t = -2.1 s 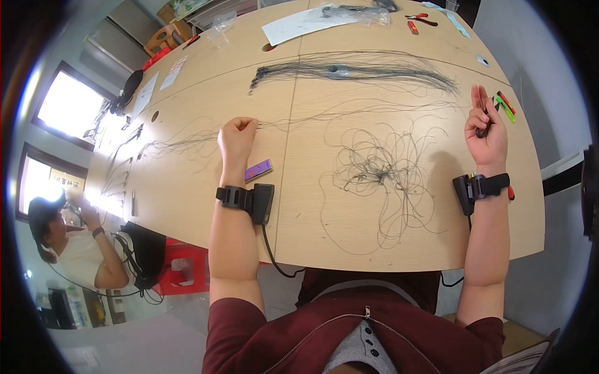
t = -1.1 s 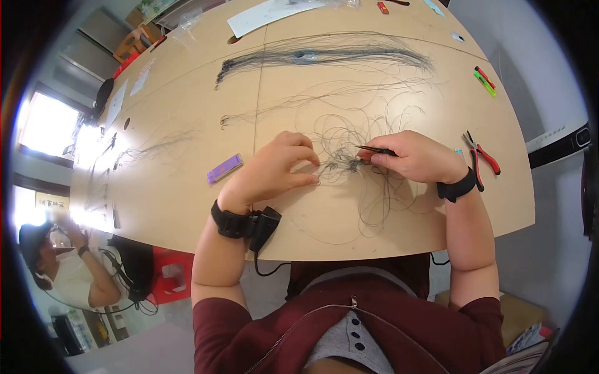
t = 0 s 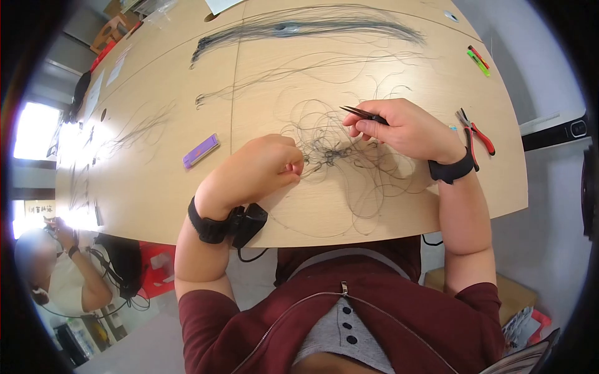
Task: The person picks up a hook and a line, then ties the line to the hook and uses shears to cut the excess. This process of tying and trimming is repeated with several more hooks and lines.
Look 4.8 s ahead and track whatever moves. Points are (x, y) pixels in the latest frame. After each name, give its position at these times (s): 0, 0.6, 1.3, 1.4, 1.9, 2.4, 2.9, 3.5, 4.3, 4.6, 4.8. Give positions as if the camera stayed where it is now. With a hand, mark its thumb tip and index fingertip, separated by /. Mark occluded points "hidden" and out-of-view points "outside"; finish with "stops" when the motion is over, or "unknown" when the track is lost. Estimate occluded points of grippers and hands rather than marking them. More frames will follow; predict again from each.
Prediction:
black thread shears: (366, 115) (366, 113) (358, 131) (356, 140) (354, 126) (360, 125) (358, 126) (360, 109) (368, 108) (354, 122) (351, 124)
tangled bunch of hooks and lines: (331, 154) (332, 154) (323, 144) (328, 145) (332, 157) stops
left hand: (296, 177)/(297, 171) (298, 175)/(298, 169) (306, 132)/(309, 139) (311, 133)/(314, 141) (312, 129)/(315, 131) (319, 144)/(325, 123) (316, 142)/(314, 135) (303, 126)/(307, 127) (317, 141)/(320, 128) (320, 144)/(322, 129) (319, 141)/(318, 133)
right hand: (361, 123)/(352, 124) (360, 121)/(352, 122) (332, 156)/(336, 139) (327, 158)/(334, 140) (337, 145)/(342, 137) (340, 128)/(350, 140) (337, 126)/(342, 140) (339, 121)/(337, 125) (343, 121)/(344, 128) (332, 134)/(340, 144) (329, 135)/(339, 146)

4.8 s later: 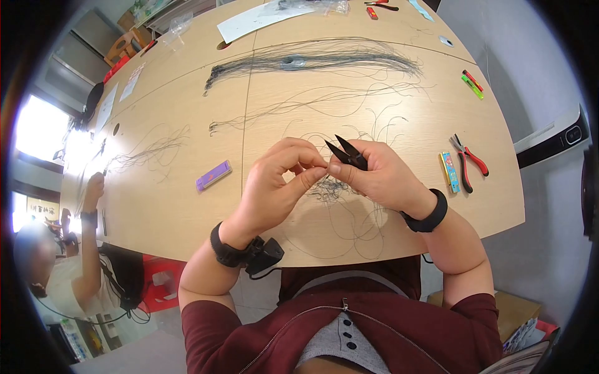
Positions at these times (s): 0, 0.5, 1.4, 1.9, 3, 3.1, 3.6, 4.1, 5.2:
black thread shears: (350, 156) (361, 147) (357, 142) (353, 152) (448, 103) (449, 103) (463, 96) (409, 101) (392, 112)
fishing hook with line: (328, 169) (324, 162) (329, 163) (325, 167) (316, 100) (316, 100) (317, 104) hidden hidden
left hand: (322, 172)/(322, 165) (316, 161)/(318, 158) (316, 170)/(315, 162) (311, 169)/(312, 159) (210, 124)/(208, 126) (209, 126)/(207, 128) (256, 137)/(258, 132) (310, 200)/(311, 191) (306, 198)/(304, 191)
right hand: (331, 167)/(339, 176) (335, 159)/(334, 163) (340, 152)/(341, 161) (333, 169)/(334, 170) (449, 82)/(441, 74) (450, 83)/(440, 72) (460, 77)/(450, 66) (391, 106)/(377, 91) (373, 123)/(361, 110)

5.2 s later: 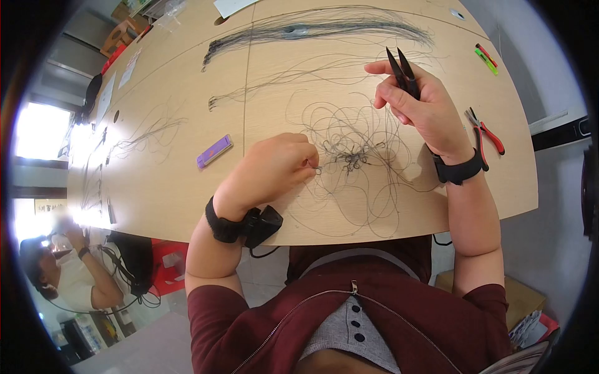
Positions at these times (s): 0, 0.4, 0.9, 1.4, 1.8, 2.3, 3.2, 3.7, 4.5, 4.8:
black thread shears: (405, 77) (404, 78) (376, 119) (361, 137) (367, 112) (361, 114) (342, 126) (340, 125) (344, 131) (343, 136)
fishing hook with line: (319, 169) (316, 167) (317, 143) (330, 150) (338, 132) (335, 137) (318, 127) (317, 124) (315, 118) (315, 115)
left hand: (312, 171)/(309, 164) (306, 167)/(305, 160) (305, 148)/(299, 145) (325, 151)/(311, 136) (314, 138)/(315, 121) (328, 145)/(327, 135) (301, 114)/(313, 117) (303, 117)/(314, 119) (305, 118)/(311, 114) (313, 126)/(310, 100)
right hand: (384, 88)/(370, 74) (381, 90)/(369, 76) (355, 126)/(348, 120) (341, 147)/(339, 141) (344, 121)/(343, 133) (340, 123)/(338, 137) (332, 145)/(333, 116) (339, 141)/(334, 119) (337, 145)/(329, 130) (341, 145)/(324, 144)

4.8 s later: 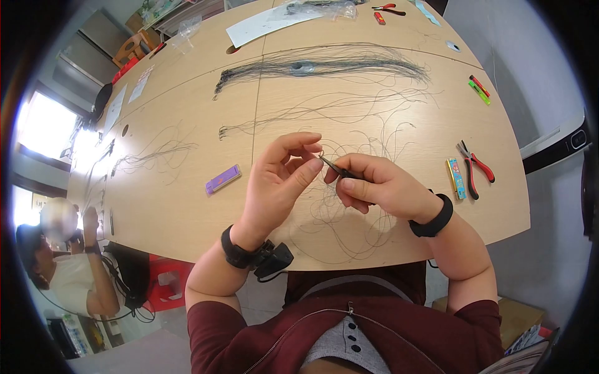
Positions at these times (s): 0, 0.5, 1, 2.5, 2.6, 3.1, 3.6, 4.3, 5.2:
black thread shears: (343, 174) (347, 181) (347, 187) (347, 187) (348, 187) (351, 187) (356, 173) (361, 168) (378, 140)
fishing hook with line: (320, 155) (324, 164) (322, 170) (322, 173) (323, 174) (325, 176) (329, 178) (330, 177) (335, 175)
left hand: (318, 164)/(317, 142) (321, 170)/(325, 160) (317, 176)/(316, 169) (320, 178)/(314, 172) (319, 178)/(314, 172) (321, 179)/(317, 174) (322, 181)/(320, 175) (325, 182)/(321, 160) (326, 185)/(322, 172)
right hand: (342, 182)/(327, 181) (347, 184)/(331, 190) (349, 190)/(332, 200) (348, 188)/(331, 199) (348, 189)/(331, 199) (349, 188)/(333, 199) (361, 177)/(339, 187) (342, 185)/(336, 183) (361, 144)/(349, 157)

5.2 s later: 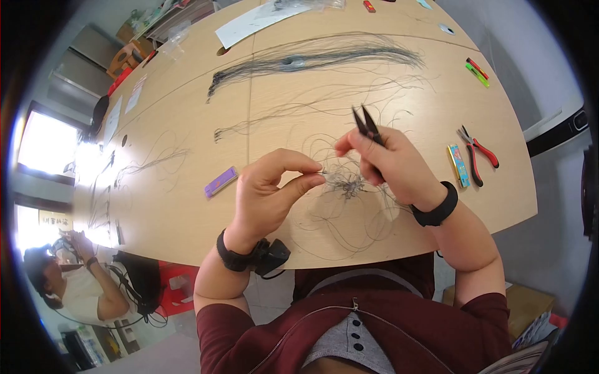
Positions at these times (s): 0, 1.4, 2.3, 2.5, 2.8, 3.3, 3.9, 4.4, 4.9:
black thread shears: (371, 132) (453, 84) hidden hidden hidden (349, 174) (354, 158) (358, 145) (358, 151)
tangled bunch of hooks and lines: (349, 186) (349, 186) hidden hidden hidden (327, 181) (329, 182) (336, 175) (340, 188)
fishing hook with line: (328, 171) (319, 104) hidden hidden hidden hidden hidden hidden hidden
left hand: (319, 182)/(314, 169) (217, 128)/(215, 126) (316, 204)/(321, 192) (309, 195)/(313, 187) (317, 184)/(316, 178) (315, 178)/(314, 173) (309, 163)/(307, 155) (321, 185)/(324, 173) (323, 190)/(327, 181)
right hand: (352, 137)/(342, 151) (440, 70)/(425, 68) (338, 200)/(335, 193) (347, 194)/(343, 187) (366, 153)/(366, 149) (345, 190)/(340, 170) (337, 179)/(339, 178) (338, 164)/(341, 169) (341, 169)/(346, 175)

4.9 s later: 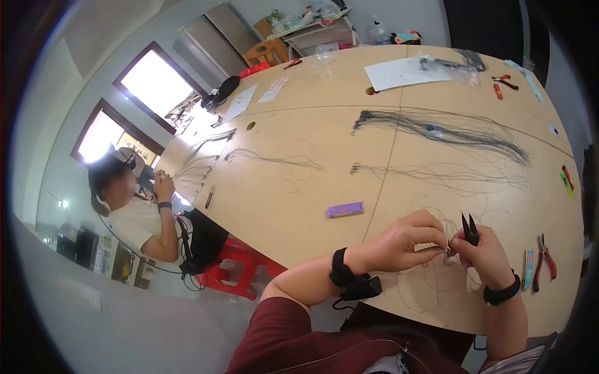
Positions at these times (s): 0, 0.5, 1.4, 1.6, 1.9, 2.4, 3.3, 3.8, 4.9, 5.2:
fishing hook with line: (448, 249) (447, 232) (447, 245) (447, 240) (446, 238) (446, 238) (446, 241) (447, 240) (447, 238) (440, 229)
left hand: (437, 253)/(444, 247) (434, 238)/(437, 232) (438, 247)/(445, 238) (439, 245)/(443, 236) (440, 240)/(442, 234) (441, 238)/(443, 233) (438, 243)/(444, 238) (438, 241)/(443, 235) (441, 242)/(442, 237) (435, 226)/(436, 224)
right hand: (453, 241)/(455, 247) (465, 242)/(468, 241) (452, 244)/(452, 246) (451, 242)/(451, 243) (453, 237)/(450, 241) (450, 243)/(448, 244) (449, 243)/(448, 244) (453, 240)/(453, 241) (454, 236)/(451, 235) (449, 243)/(448, 227)

